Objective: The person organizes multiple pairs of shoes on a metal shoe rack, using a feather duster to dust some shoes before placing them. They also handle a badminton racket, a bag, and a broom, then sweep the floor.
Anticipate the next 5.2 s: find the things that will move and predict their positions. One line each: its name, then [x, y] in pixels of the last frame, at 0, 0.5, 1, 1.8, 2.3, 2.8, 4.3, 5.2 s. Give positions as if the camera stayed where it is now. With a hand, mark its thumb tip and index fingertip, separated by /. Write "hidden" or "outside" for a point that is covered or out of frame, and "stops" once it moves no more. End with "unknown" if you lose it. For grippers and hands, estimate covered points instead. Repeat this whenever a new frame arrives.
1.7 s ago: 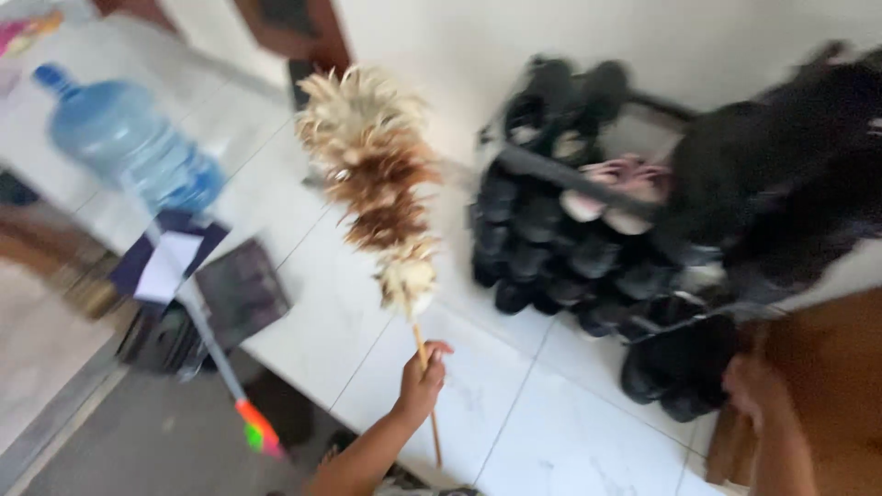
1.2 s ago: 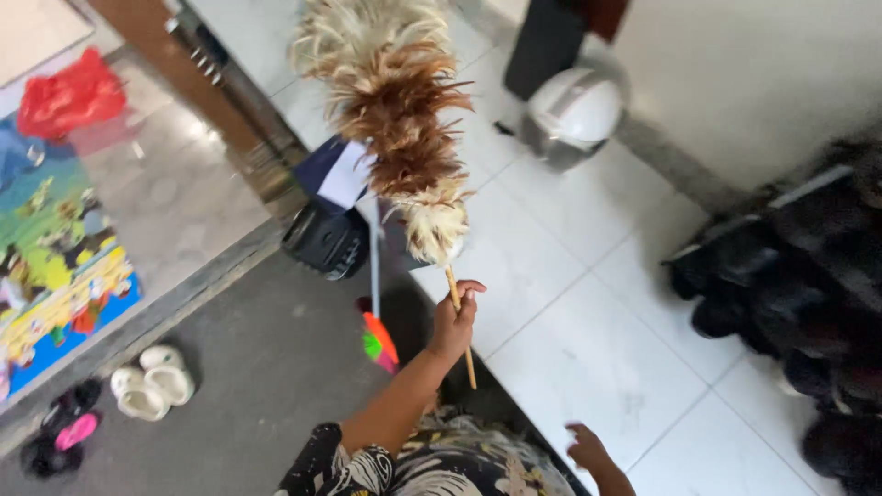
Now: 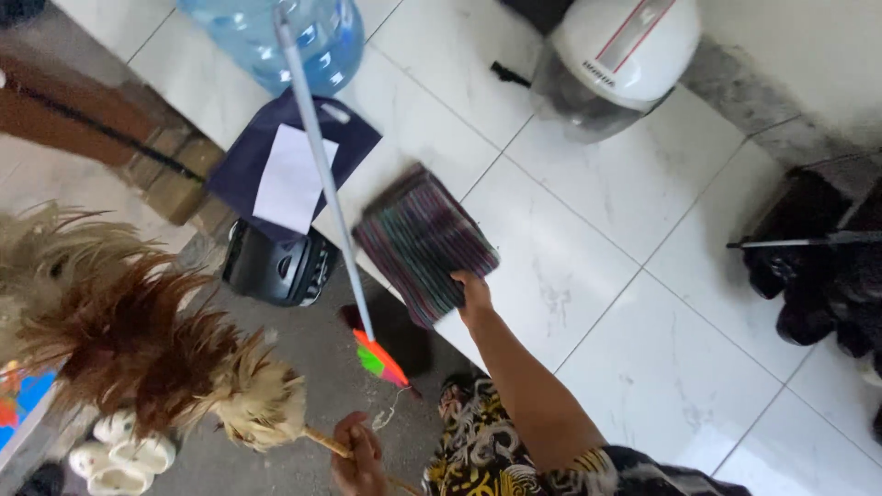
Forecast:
feather duster: [145, 351] [229, 249] [303, 202] [141, 366] [84, 457] [80, 460] [133, 364] [59, 341]
dark striped folded mat: [425, 245] [653, 287] [742, 168] stops
navy blue tote bag: [283, 158] [283, 158] [283, 158] [283, 158] [283, 158] [283, 161] outside outside
white sheet of paper: [294, 179] [294, 179] [294, 179] [294, 179] [294, 179] [289, 179] [610, 391] [595, 414]
left hand: [353, 427]/[368, 419] [411, 384]/[422, 379] [446, 352]/[459, 349] [361, 409]/[375, 398] [295, 467]/[307, 455] [281, 473]/[293, 460] outside/[349, 481] outside
right hand: [452, 276]/[454, 274] [685, 295]/[687, 282] [721, 222]/[707, 224] [373, 214]/[369, 222] [316, 242]/[322, 244] [311, 222]/[314, 207] [625, 398]/[633, 388] [627, 378]/[580, 345]

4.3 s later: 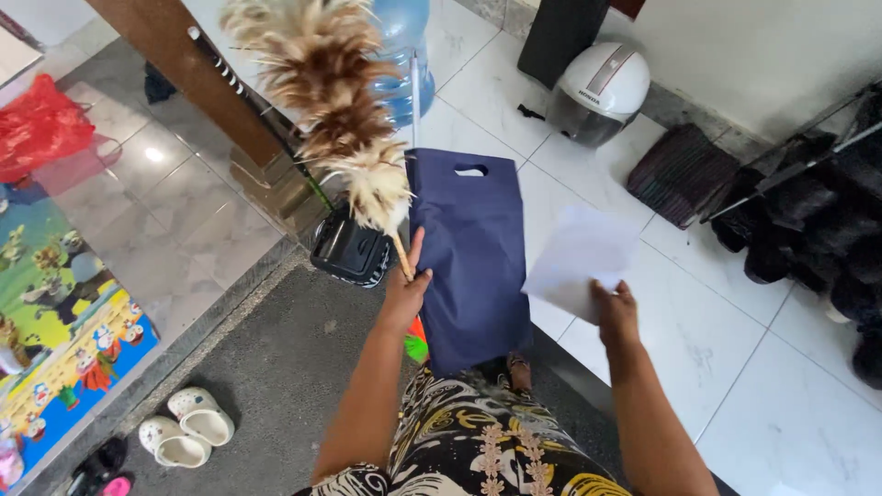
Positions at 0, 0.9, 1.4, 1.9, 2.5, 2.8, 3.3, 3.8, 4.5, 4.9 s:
feather duster: [345, 117] [337, 82] [285, 102] [330, 100] [375, 88] [424, 101] [455, 100] [492, 35] [490, 50] [487, 44]
navy blue tote bag: [471, 259] [474, 265] [455, 211] [436, 249] [464, 244] [462, 249] [496, 281] [491, 182] [489, 269] [473, 227]
white sheet of paper: [582, 262] [564, 240] [549, 199] [480, 251] [550, 218] [525, 227] [535, 220] [561, 218] [535, 200] [498, 222]
left hand: [428, 271]/[421, 225] [422, 270]/[423, 225] [390, 244]/[401, 228] [419, 233]/[424, 237] [414, 237]/[416, 249] [441, 239]/[438, 251] [482, 219]/[481, 234] [492, 221]/[483, 229] [490, 212]/[487, 211] [488, 212]/[487, 214]
right hand: [594, 277]/[600, 275] [584, 218]/[557, 210] [509, 210]/[514, 208] [478, 263]/[457, 258] [519, 238]/[526, 235] [549, 231]/[546, 214] [543, 257]/[541, 248] [646, 205]/[628, 199] [557, 228]/[570, 198] [503, 254]/[512, 205]

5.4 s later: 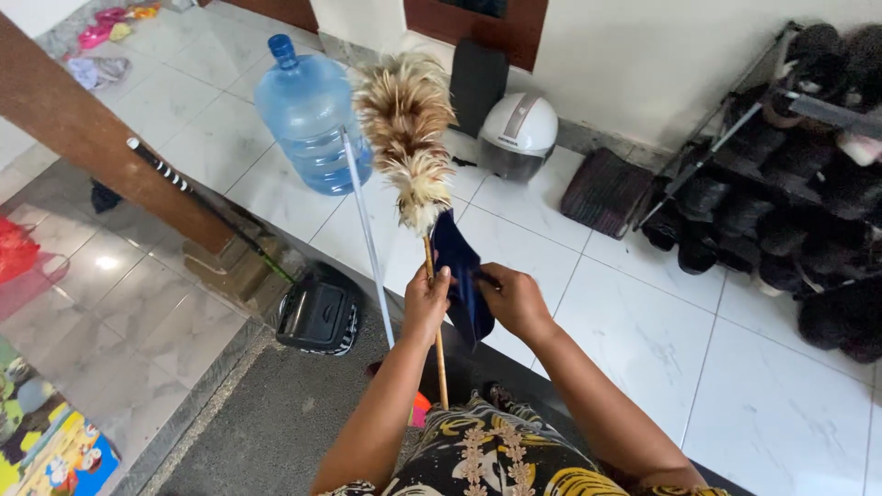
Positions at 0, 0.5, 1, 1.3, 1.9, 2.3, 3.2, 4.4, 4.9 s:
feather duster: [411, 145] [457, 182] [370, 220] [393, 188] [420, 125] [406, 132] [356, 143] [210, 267] [195, 292]
navy blue tote bag: [462, 282] [466, 301] [439, 291] [453, 258] [597, 139] [634, 129] [617, 135] stops
broom with multicolored bristles: [375, 269] [375, 269] [375, 269] [375, 269] [375, 269] [375, 269] [375, 269] [375, 269] [437, 311]
left hand: [447, 268]/[442, 258] [455, 286]/[464, 284] [430, 280]/[428, 279] [462, 261]/[459, 256] [481, 209]/[474, 202] [462, 217]/[458, 211] [442, 214]/[444, 210] [333, 316]/[340, 309] [326, 334]/[333, 328]
right hand: [479, 286]/[476, 272] [448, 325]/[458, 301] [442, 360]/[469, 284] [466, 302]/[506, 266] [621, 158]/[629, 150] [666, 150]/[673, 149] [619, 198]/[645, 192] [355, 233]/[346, 221] [446, 324]/[445, 322]

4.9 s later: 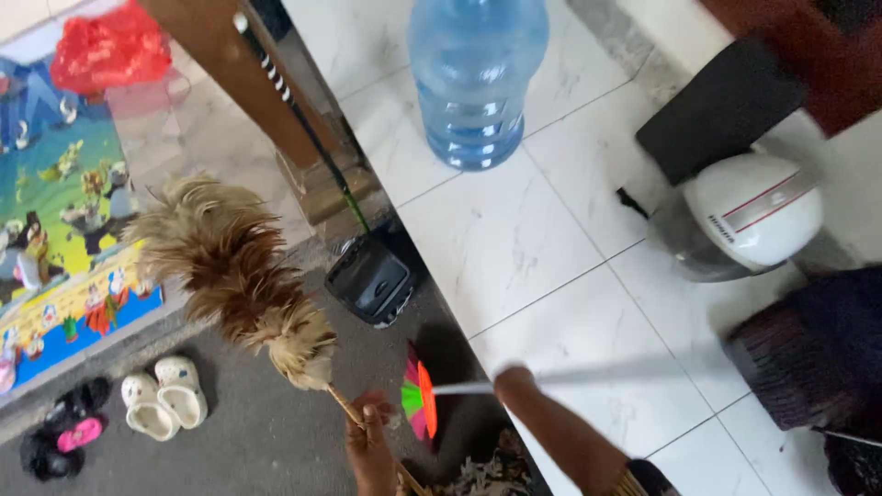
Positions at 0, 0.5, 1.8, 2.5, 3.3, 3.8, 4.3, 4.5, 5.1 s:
feather duster: [248, 289] [41, 271] [262, 36] [386, 55] [757, 262] [834, 107] outside outside outside
broom with multicolored bristles: [503, 387] [489, 482] [478, 391] outside outside [482, 448] outside outside outside
left hand: [365, 405]/[376, 394] [231, 443]/[255, 419] [307, 278]/[324, 273] [361, 318]/[376, 322] [504, 451]/[509, 464] [550, 384]/[560, 395] [653, 432]/[656, 444] [702, 478]/[704, 490] outside
right hand: [504, 398]/[504, 390] outside outside outside outside [390, 492]/[428, 476] outside outside outside

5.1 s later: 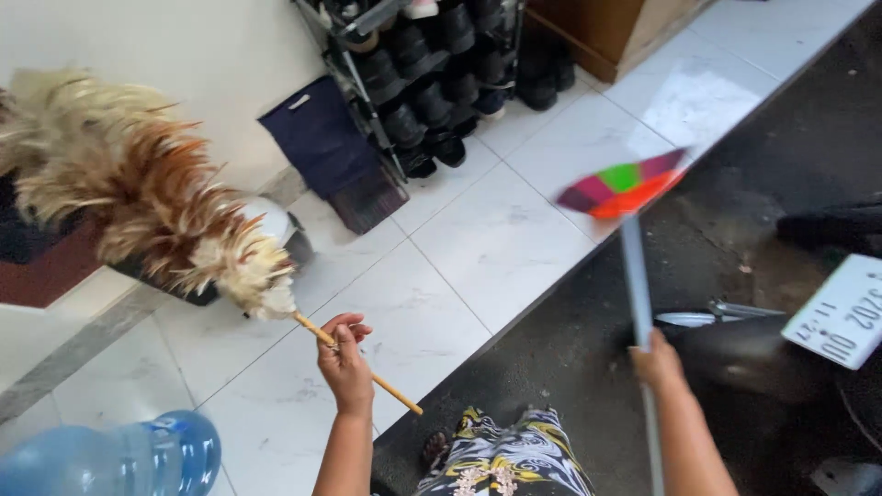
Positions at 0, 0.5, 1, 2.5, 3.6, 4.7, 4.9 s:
feather duster: [158, 200] [278, 159] [79, 293] [432, 66] [356, 25] outside outside
broom with multicolored bristles: [638, 289] [519, 337] [690, 311] [721, 193] [698, 195] outside [831, 60]
left hand: [340, 327]/[350, 320] [411, 292]/[421, 288] [299, 347]/[304, 338] [540, 187]/[542, 186] [481, 150]/[486, 147] [635, 36]/[634, 40] [652, 25]/[652, 28]
right hand: [629, 352]/[641, 336] [577, 432]/[572, 396] [675, 405]/[678, 391] [748, 274]/[752, 250] [700, 247]/[702, 237] [859, 121]/[869, 115] [815, 125]/[830, 109]

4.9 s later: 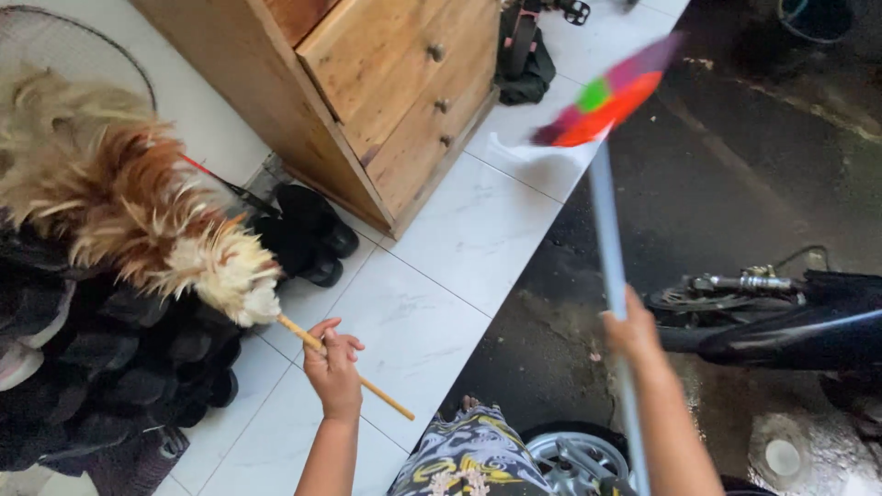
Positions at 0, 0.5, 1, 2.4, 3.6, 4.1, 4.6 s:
feather duster: [145, 214] [141, 230] outside outside hidden hidden hidden
broom with multicolored bristles: [609, 234] [593, 322] [478, 432] outside outside outside outside
left hand: [327, 333]/[337, 325] [320, 357]/[331, 349] outside outside outside outside outside
right hand: [605, 316]/[620, 289] [593, 411]/[605, 383] outside outside outside outside outside

